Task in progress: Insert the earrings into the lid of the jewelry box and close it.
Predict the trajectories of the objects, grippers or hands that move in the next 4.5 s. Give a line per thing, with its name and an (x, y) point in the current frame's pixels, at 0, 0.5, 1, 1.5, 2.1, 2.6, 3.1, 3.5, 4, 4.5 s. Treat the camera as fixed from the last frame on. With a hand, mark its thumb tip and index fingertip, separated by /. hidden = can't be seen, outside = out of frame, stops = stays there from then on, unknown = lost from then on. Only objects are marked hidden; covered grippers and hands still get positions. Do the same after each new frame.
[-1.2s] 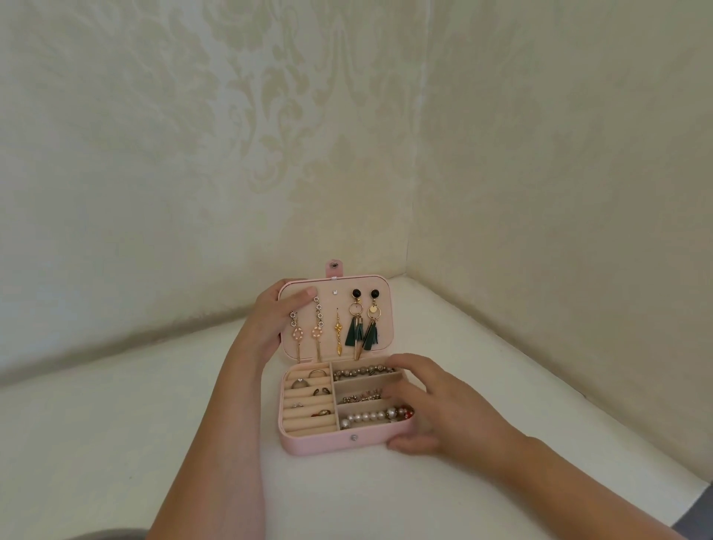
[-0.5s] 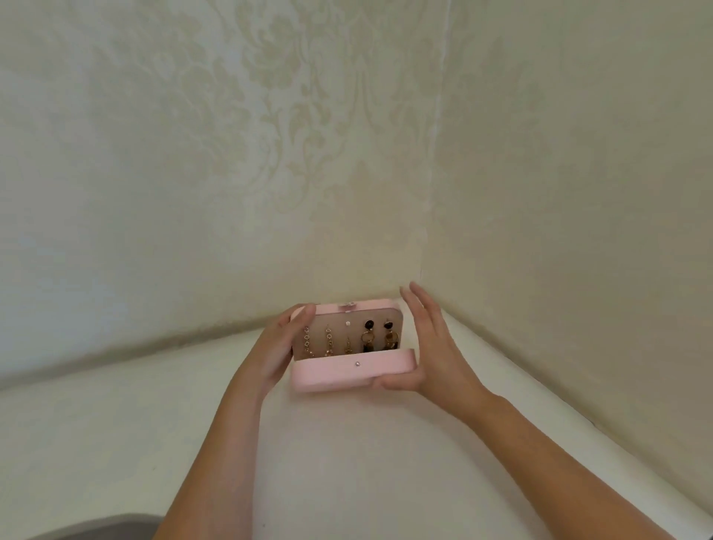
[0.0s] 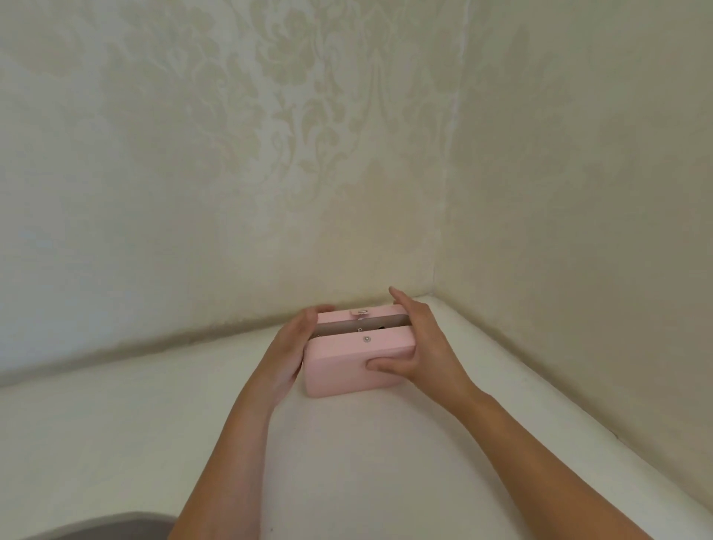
pink jewelry box: (359, 352) (358, 354) (355, 356) (352, 355) (353, 355) (358, 362) (342, 342) (324, 322) stops
left hand: (324, 303)/(337, 308) (362, 366)/(337, 322) (365, 367)/(336, 327) (360, 367)/(334, 327) (359, 360)/(335, 326) (351, 391)/(338, 345) (298, 368)/(309, 329) (305, 350)/(296, 313) (325, 344)/(303, 312) (309, 348)/(300, 310)
right hand: (368, 364)/(391, 289) (362, 365)/(376, 320) (370, 356)/(356, 326) (369, 351)/(357, 327) (367, 347)/(354, 329) (371, 370)/(370, 331) (379, 383)/(392, 323) (386, 378)/(389, 348) stops

